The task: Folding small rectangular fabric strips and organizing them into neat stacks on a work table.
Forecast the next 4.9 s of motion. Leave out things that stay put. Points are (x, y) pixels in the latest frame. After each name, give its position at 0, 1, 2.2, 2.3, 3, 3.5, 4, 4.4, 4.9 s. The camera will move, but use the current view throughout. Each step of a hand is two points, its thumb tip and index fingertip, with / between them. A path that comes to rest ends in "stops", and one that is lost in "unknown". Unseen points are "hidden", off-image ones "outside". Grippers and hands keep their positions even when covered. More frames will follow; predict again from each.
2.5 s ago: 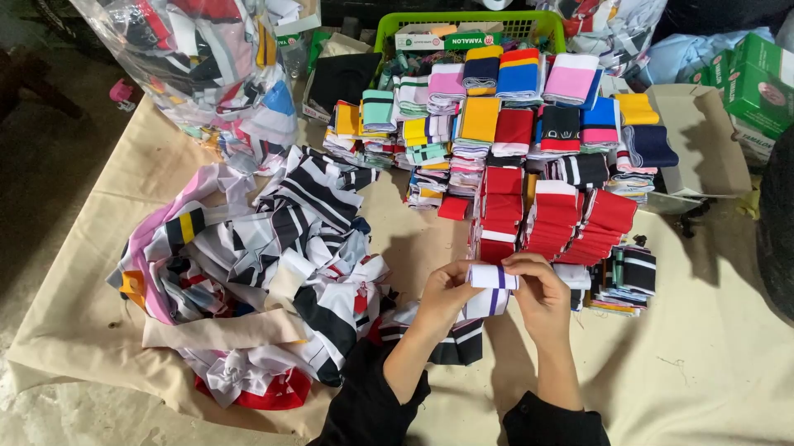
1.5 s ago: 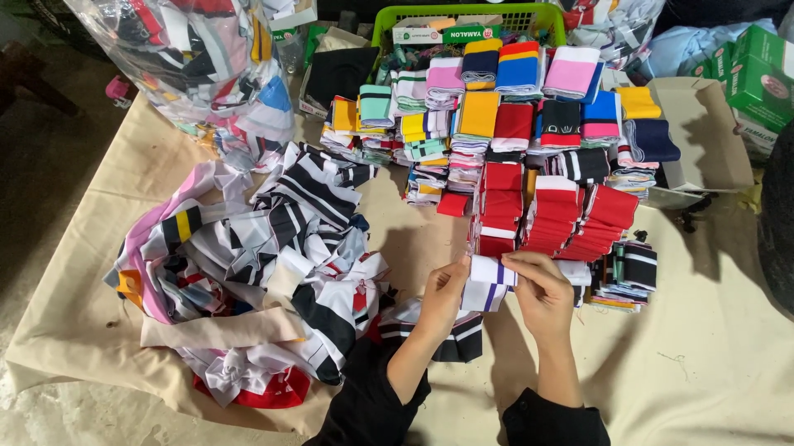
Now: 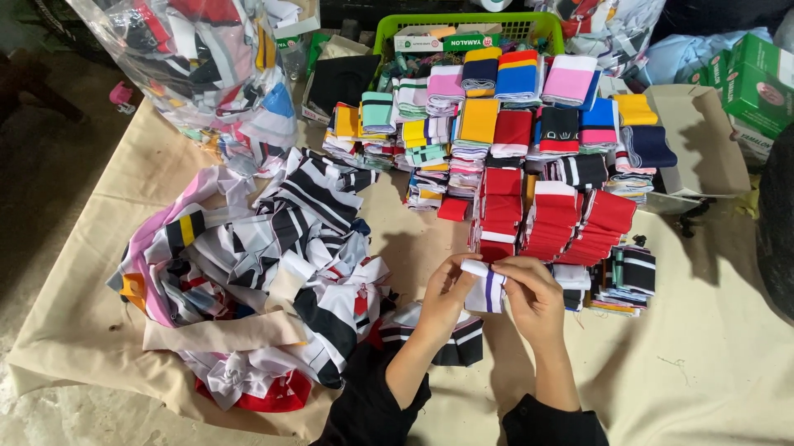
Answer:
white fabric strip with purple stripe: (484, 286) (472, 270) (478, 273) (478, 272) (500, 251) (502, 251) (534, 273) stops
left hand: (472, 269)/(476, 256) (466, 265)/(469, 249) (476, 270)/(469, 248) (481, 269)/(473, 245) (485, 270)/(464, 238) (488, 267)/(474, 240) (490, 271)/(474, 240) stops
right hand: (505, 274)/(494, 269) (489, 284)/(497, 243) (507, 276)/(499, 259) (510, 279)/(514, 245) (513, 256)/(528, 255) (519, 254)/(527, 250) (552, 274)/(560, 269) (551, 273)/(559, 269) (540, 280)/(550, 272)

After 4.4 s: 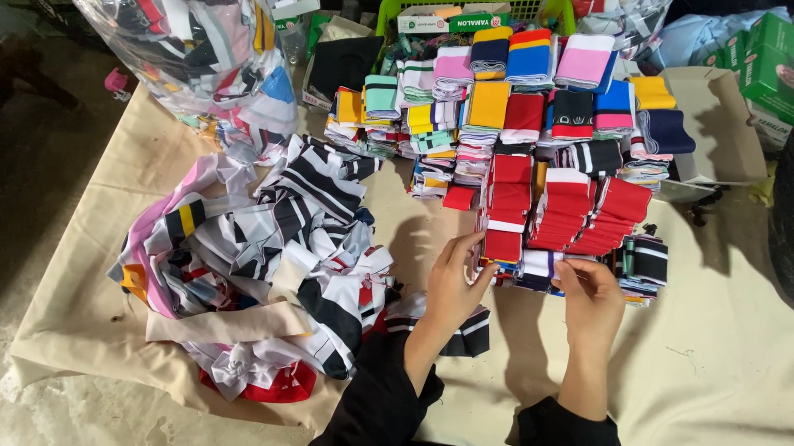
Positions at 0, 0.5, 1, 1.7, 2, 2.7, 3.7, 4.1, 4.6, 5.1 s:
black fabric strip with white stripes: (468, 334) (468, 334) (468, 334) (468, 334) (468, 334) (468, 334) (455, 337) (458, 340) (466, 328) (484, 320)
left hand: (496, 265)/(481, 233) (497, 266)/(482, 234) (497, 268)/(482, 233) (495, 269)/(484, 232) (456, 264)/(459, 231) (384, 272)/(385, 264) (420, 277)/(414, 272) (413, 262)/(405, 266) (454, 262)/(453, 247) (486, 280)/(504, 265)
right hand: (559, 264)/(567, 261) (548, 271)/(558, 264) (540, 272)/(544, 263) (530, 279)/(548, 265) (542, 264)/(539, 257) (513, 281)/(498, 277) (488, 322)/(493, 318) (484, 316)/(484, 304) (505, 299)/(510, 289) (521, 281)/(512, 278)

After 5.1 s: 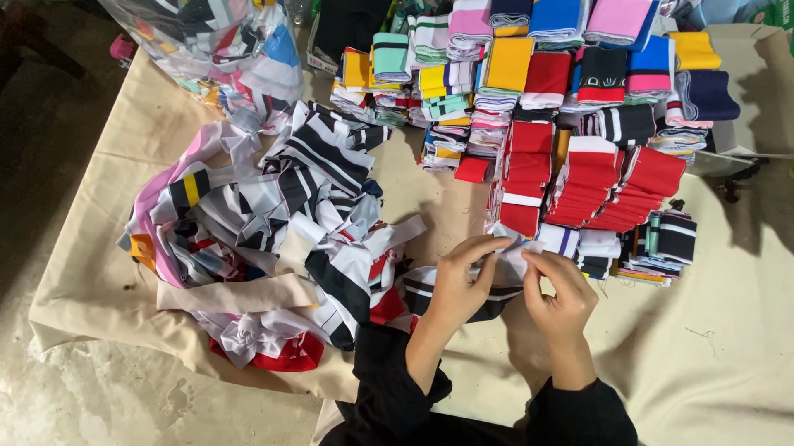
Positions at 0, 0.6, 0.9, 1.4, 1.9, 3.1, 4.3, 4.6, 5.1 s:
black fabric strip with white stripes: (493, 295) (498, 286) (507, 293) (514, 300) (521, 301) (505, 297) (481, 273) (465, 283) (478, 283)
left hand: (495, 254)/(515, 239) (513, 265)/(516, 249) (512, 270)/(511, 242) (526, 281)/(518, 275) (519, 273)/(515, 277) (506, 261)/(499, 272) (419, 226)/(424, 220) (387, 219)/(394, 211) (461, 226)/(461, 224)
right hand: (533, 255)/(524, 253) (523, 266)/(524, 254) (525, 267)/(528, 242) (521, 271)/(527, 274) (530, 264)/(537, 280) (507, 285)/(518, 269) (525, 281)/(510, 265) (520, 279)/(503, 292) (505, 290)/(500, 265)

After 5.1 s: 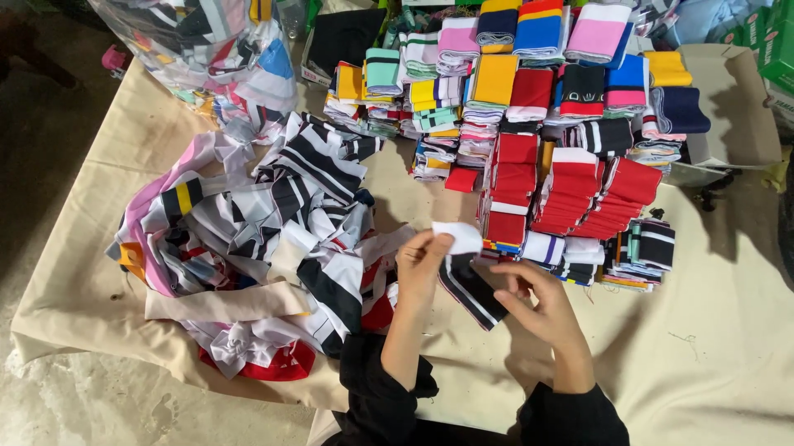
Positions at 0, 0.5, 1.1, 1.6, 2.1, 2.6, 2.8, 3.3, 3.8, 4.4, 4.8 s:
black fabric strip with white stripes: (469, 280) (492, 286) (493, 292) (499, 289) (497, 273) (493, 261) (494, 267) (504, 265) (495, 279) (494, 278) (499, 270)
left hand: (453, 232)/(453, 231) (500, 251)/(493, 263) (486, 264)/(503, 259) (499, 264)/(510, 252) (490, 258)/(498, 253) (484, 252)/(491, 247) (487, 253)/(495, 246) (500, 267)/(499, 249) (481, 257)/(498, 245) (487, 255)/(502, 249) (499, 264)/(500, 243)
right hand: (496, 295)/(490, 271) (506, 281)/(507, 278) (521, 273)/(510, 280) (528, 271)/(518, 280) (504, 281)/(506, 256) (499, 277)/(516, 231) (497, 273)/(499, 247) (515, 267)/(515, 262) (522, 269)/(510, 271) (514, 271)/(507, 240) (508, 267)/(503, 259)

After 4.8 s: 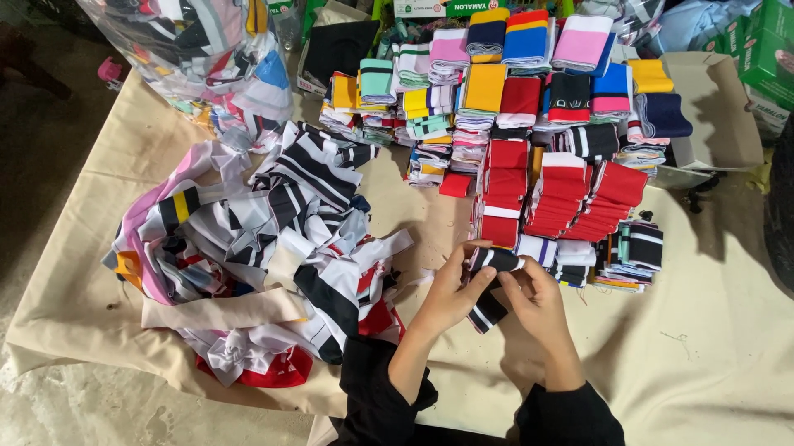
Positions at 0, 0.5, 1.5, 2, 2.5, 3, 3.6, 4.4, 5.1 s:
left hand: (492, 267)/(492, 246) (493, 266)/(488, 260) (481, 262)/(488, 261) (481, 247)/(488, 255) (479, 253)/(487, 261) (487, 259)/(496, 251) (472, 259)/(489, 254) (467, 253)/(480, 255) (484, 267)/(491, 251)
right hand: (501, 270)/(496, 262) (514, 274)/(509, 268) (506, 274)/(504, 262) (515, 270)/(509, 272) (511, 271)/(499, 244) (500, 277)/(497, 266) (510, 269)/(510, 272) (500, 279)/(518, 234) (500, 271)/(497, 260)

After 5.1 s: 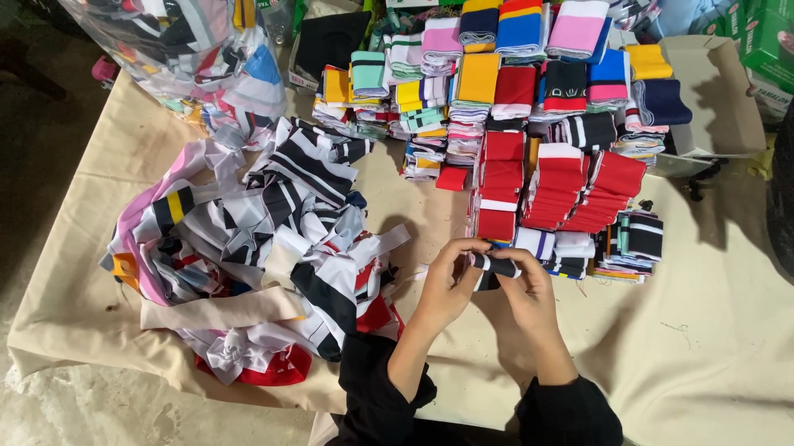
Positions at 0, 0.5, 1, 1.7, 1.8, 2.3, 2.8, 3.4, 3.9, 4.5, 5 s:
black fabric strip with white stripes: (493, 266) (497, 265) (483, 260) (539, 245) (536, 244) stops
red and white fabric strip: (376, 315) (376, 315) (376, 315) (376, 315) (376, 315) (376, 315) (376, 315) (376, 315) (376, 315) (374, 284) (417, 277)
left hand: (480, 261)/(487, 245) (469, 255)/(483, 243) (480, 257)/(477, 239) (466, 250)/(461, 228) (465, 250)/(459, 229) (460, 252)/(458, 228) (446, 250)/(449, 228) (339, 267)/(337, 250) (382, 259)/(377, 240) (385, 326)/(372, 302) (422, 265)/(420, 264)
right hand: (497, 265)/(494, 254) (503, 262)/(496, 260) (507, 269)/(507, 233) (548, 254)/(574, 247) (548, 251)/(566, 250) (537, 250)/(556, 237) (552, 252)/(556, 243) (558, 255)/(545, 252) (552, 259)/(535, 255) (537, 264)/(518, 261) (502, 278)/(494, 271)

